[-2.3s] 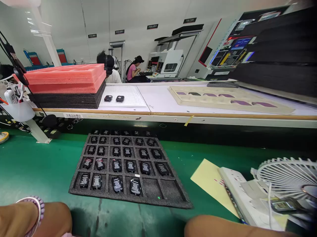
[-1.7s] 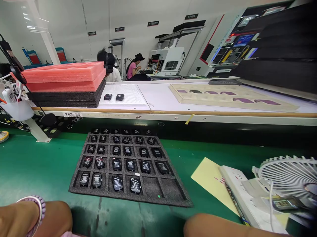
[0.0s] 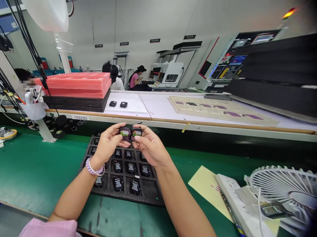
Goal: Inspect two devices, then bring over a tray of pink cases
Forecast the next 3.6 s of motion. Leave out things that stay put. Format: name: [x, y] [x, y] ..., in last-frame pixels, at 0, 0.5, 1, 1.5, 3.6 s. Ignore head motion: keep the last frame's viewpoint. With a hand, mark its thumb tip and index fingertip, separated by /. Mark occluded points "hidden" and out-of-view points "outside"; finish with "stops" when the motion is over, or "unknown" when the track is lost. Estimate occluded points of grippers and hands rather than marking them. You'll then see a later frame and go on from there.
black smartwatch device: [125, 133] [125, 86] [125, 73] [123, 83] [117, 141]
black smartwatch device: [137, 134] [142, 86] [146, 71] [142, 83] [193, 159]
left hand: [124, 135]/[125, 123] [126, 94]/[127, 73] [134, 83]/[128, 53] [130, 94]/[125, 66] [115, 142]/[114, 129]
right hand: [134, 136]/[134, 127] [149, 75]/[141, 77] [145, 82]/[146, 58] [143, 94]/[141, 70] [202, 160]/[187, 150]

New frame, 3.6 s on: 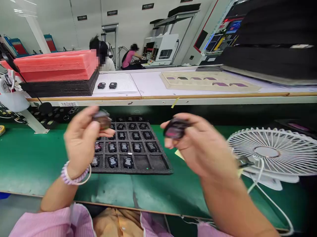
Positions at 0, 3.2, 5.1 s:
left hand: [99, 122]/[99, 110] [137, 167]/[144, 156] [143, 159]/[146, 151]
right hand: [183, 128]/[172, 122] [206, 197]/[195, 178] unknown

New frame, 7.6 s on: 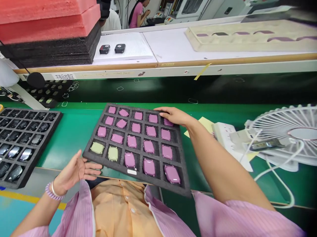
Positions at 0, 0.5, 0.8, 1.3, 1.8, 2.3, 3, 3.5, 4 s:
foam tray of pink cases: [137, 142] [132, 146] stops
left hand: [84, 147]/[97, 159] [94, 168]/[92, 158] [96, 170]/[98, 159] [102, 165]/[93, 163] [99, 148]/[96, 141] [105, 136]/[104, 131] [116, 118]/[112, 114] [119, 112]/[114, 109] [125, 117]/[121, 111]
right hand: [159, 114]/[152, 112] [123, 136]/[119, 134] [115, 149]/[113, 145] [115, 166]/[116, 160] [120, 148]/[118, 145] [114, 131]/[111, 130] [147, 110]/[146, 113] [235, 141]/[228, 142] [247, 169]/[252, 166]

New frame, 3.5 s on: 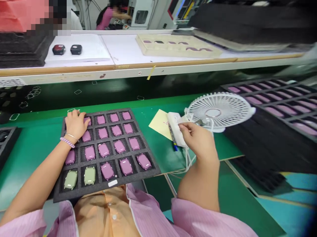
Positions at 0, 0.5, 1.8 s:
white charging cable: [188, 160] [188, 160] [157, 152]
left hand: [89, 118]/[85, 115] [96, 121]/[92, 116] [180, 120]/[157, 126]
right hand: [179, 127]/[176, 128] [189, 147]/[191, 143] [171, 207]/[147, 188]

